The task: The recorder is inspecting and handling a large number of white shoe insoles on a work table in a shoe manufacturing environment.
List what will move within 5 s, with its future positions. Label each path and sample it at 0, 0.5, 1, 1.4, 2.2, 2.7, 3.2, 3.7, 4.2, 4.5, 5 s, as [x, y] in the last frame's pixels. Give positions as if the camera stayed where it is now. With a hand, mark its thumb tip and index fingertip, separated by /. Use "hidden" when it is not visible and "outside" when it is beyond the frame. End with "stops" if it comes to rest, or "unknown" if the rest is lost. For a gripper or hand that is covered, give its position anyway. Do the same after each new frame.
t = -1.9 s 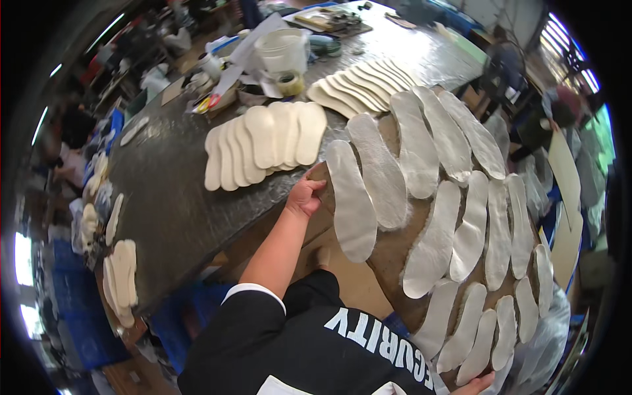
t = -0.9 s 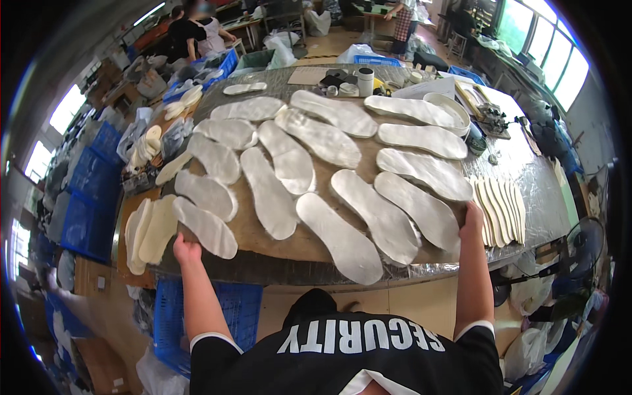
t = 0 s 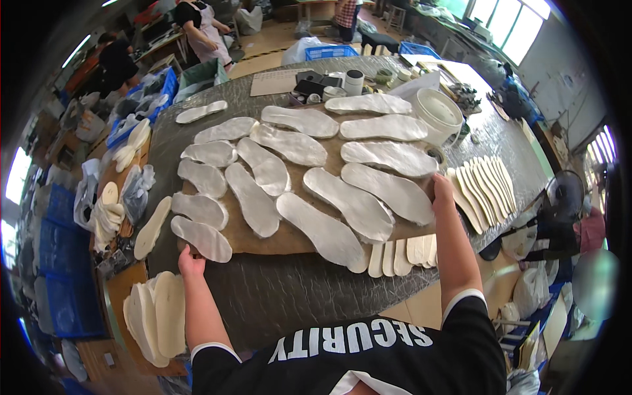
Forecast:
brown board with white insoles: [301, 178] [298, 185] [284, 183] stops
white fur-lined insole: [322, 232] [304, 232] [310, 235] [310, 235] [305, 237] [323, 295] [333, 294] stops
white fur-lined insole: [252, 199] [240, 206] [242, 207] [242, 207] [242, 207] [261, 259] [263, 264] [259, 277] [234, 216] [254, 222] [254, 222]
cream felt insole: [447, 235] [447, 235] [447, 235] [446, 227] [492, 234] [434, 276] [395, 325] [333, 328] [332, 326] [335, 325] [359, 325]
left hand: [180, 248]/[186, 243] [210, 261]/[210, 260] [339, 273]/[341, 267] [371, 276]/[373, 272] [309, 262]/[308, 259] [334, 320]/[335, 317] [256, 279]/[251, 277] [245, 284]/[245, 277] [217, 234]/[221, 222] [280, 264]/[281, 262] [345, 349]/[348, 319]
right hand: [427, 173]/[422, 171] [421, 170]/[415, 173] [441, 199]/[435, 197] [441, 258]/[448, 247] [503, 248]/[497, 247] [442, 301]/[440, 297] [404, 354]/[399, 350] [377, 318]/[355, 307] [377, 318]/[357, 309] [381, 318]/[360, 310] [385, 315]/[375, 313]

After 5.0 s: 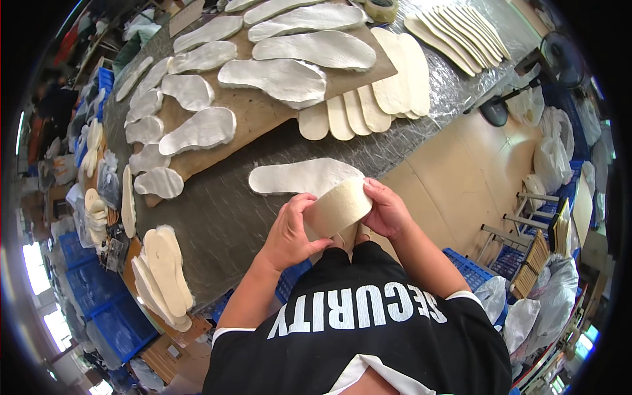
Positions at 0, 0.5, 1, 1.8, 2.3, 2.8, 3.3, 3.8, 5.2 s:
white fur-lined insole: [305, 177] [305, 177] [305, 177] [305, 177] [293, 192] [260, 229] [287, 183] stops
cream felt insole: [338, 207] [288, 263] [331, 247] [282, 256] [219, 280] [204, 270] [270, 227] [280, 222] [280, 223]
left hand: [328, 244]/[312, 199] [291, 262]/[283, 258] [301, 305]/[294, 236] [285, 291]/[259, 257] [213, 300]/[229, 286] [201, 296]/[221, 275] [267, 258]/[246, 228] [278, 247]/[262, 215] [279, 245]/[266, 213]
right hand: [366, 185]/[352, 185] [360, 211]/[343, 201] [361, 227]/[356, 211] [296, 235]/[293, 222] [277, 213]/[259, 185] [262, 268]/[238, 257] [318, 209]/[311, 193] [321, 201]/[311, 194] [323, 202]/[311, 194]

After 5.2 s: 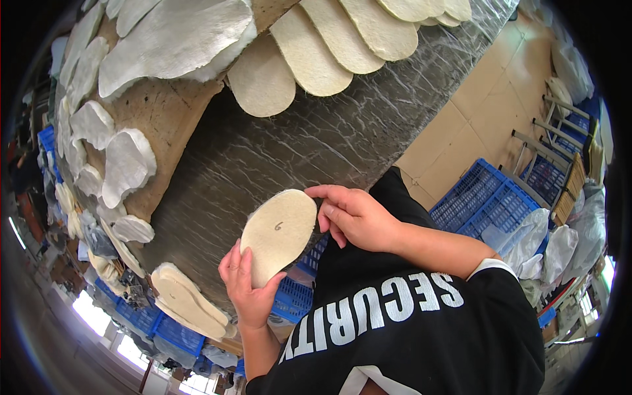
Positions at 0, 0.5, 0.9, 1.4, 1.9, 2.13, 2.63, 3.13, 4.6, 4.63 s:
white fur-lined insole: [256, 210] [256, 210] [217, 250] [222, 257] [222, 259] [221, 263] [212, 287] [233, 281] stops
cream felt insole: [276, 234] [263, 247] [252, 262] [253, 266] [249, 264] [245, 266] [234, 276] [242, 286] [235, 284] [235, 283]
left hand: [284, 275]/[249, 248] [278, 277]/[244, 250] [255, 290]/[220, 269] [237, 284]/[228, 280] [236, 278]/[230, 276] [233, 282]/[220, 276] [221, 295]/[220, 289] [234, 286]/[241, 283] [230, 292]/[235, 293] [231, 291]/[235, 293]
right hand: [327, 212]/[304, 198] [311, 261]/[249, 225] [302, 263]/[245, 236] [299, 268]/[249, 232] [294, 285]/[239, 258] [278, 268]/[230, 254] [253, 293]/[215, 292] [262, 292]/[220, 292] [259, 284]/[220, 281] [259, 284]/[220, 281]

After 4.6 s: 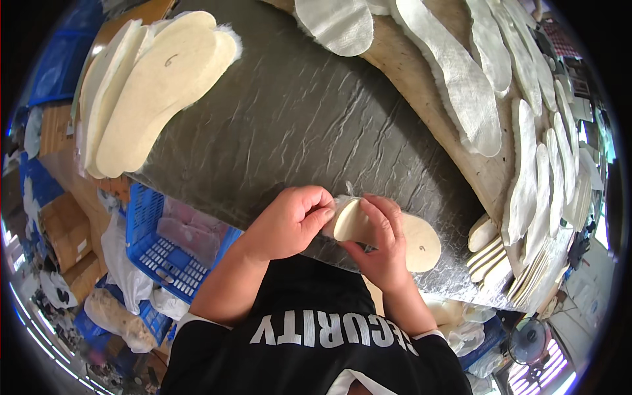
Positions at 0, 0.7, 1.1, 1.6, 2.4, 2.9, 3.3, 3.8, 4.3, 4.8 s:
white fur-lined insole: [339, 202] [345, 216] [350, 212] [382, 237] [442, 298] [427, 273] [425, 268] [430, 257] [410, 228] [346, 228]
cream felt insole: [375, 229] [378, 235] [373, 229] [385, 213] [431, 282] [417, 254] [414, 253] hidden hidden hidden
left hand: [331, 213]/[329, 219] [321, 233]/[323, 231] [339, 228]/[332, 213] [352, 158]/[352, 159] [402, 259]/[417, 243] [391, 251]/[394, 246] [405, 257]/[413, 249] [406, 240]/[412, 228] [377, 254]/[416, 203] [338, 270]/[325, 177]
right hand: [343, 243]/[361, 202] [350, 234]/[353, 213] [355, 231]/[364, 214] [378, 268]/[380, 168] [468, 286]/[373, 254] [438, 284]/[426, 264] [423, 275]/[426, 254] [439, 252]/[442, 239] [387, 267]/[423, 208] [441, 265]/[455, 239]

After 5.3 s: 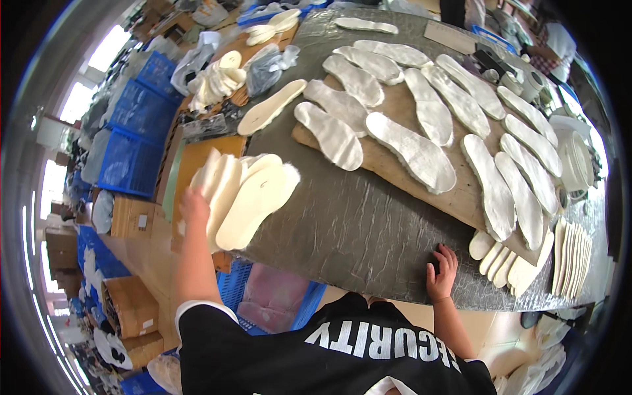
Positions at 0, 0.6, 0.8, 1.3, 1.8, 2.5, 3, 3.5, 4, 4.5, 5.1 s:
white fur-lined insole: [197, 185] [227, 183] [227, 183] hidden hidden hidden hidden hidden hidden hidden hidden
white fur-lined insole: [329, 135] [343, 142] [365, 213] [382, 268] stops
cream felt insole: [209, 185] [232, 187] [232, 187] hidden hidden hidden hidden hidden hidden hidden hidden
cream felt insole: [537, 267] [537, 267] [537, 267] [541, 266] [545, 258] [486, 278] [428, 256] [435, 256] stops
left hand: [198, 198]/[194, 186] [368, 179]/[368, 177] [409, 248]/[407, 245] [495, 289]/[505, 285] [510, 284]/[517, 278] [496, 309]/[490, 295] [412, 277]/[418, 252] [416, 275]/[426, 251] stops
right hand: [428, 266]/[436, 255] [435, 264]/[443, 255] [442, 260]/[450, 251] [520, 287]/[531, 283] [555, 292]/[553, 292] [466, 334]/[474, 332] [458, 272]/[456, 257] stops

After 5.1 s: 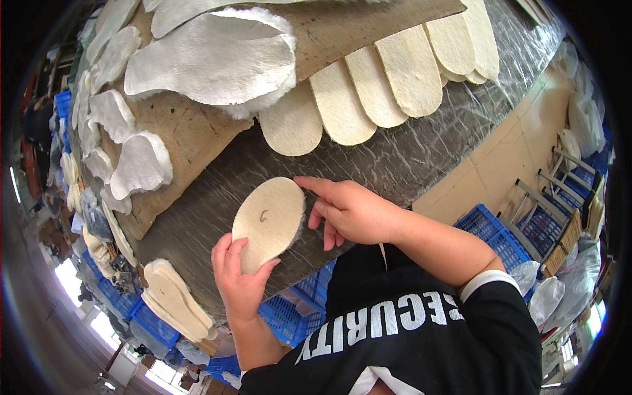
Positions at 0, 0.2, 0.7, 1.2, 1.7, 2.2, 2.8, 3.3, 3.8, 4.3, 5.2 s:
white fur-lined insole: [300, 225] [300, 225] [300, 225] [300, 225] [300, 225] [300, 225] [308, 221] [311, 229] [317, 234] [309, 227] [339, 183]
cream felt insole: [268, 223] [267, 221] [265, 218] [264, 217] [265, 215] [259, 247] [252, 249] [247, 249] [252, 255] [252, 254] [255, 249]
left hand: [273, 265]/[243, 243] [272, 262]/[243, 241] [273, 262]/[242, 239] [269, 259]/[242, 238] [271, 256]/[244, 234] [281, 282]/[246, 253] [233, 250]/[228, 250] [239, 249]/[230, 250] [244, 253]/[232, 251] [238, 263]/[226, 260] [228, 259]/[223, 252]
right hand: [322, 207]/[298, 184] [324, 208]/[299, 185] [325, 271]/[292, 243] [325, 275]/[292, 236] [319, 274]/[289, 239] [303, 258]/[246, 217] [286, 267]/[255, 212] [261, 235]/[246, 211] [262, 238]/[258, 230] [272, 230]/[258, 219] [257, 278]/[217, 255]

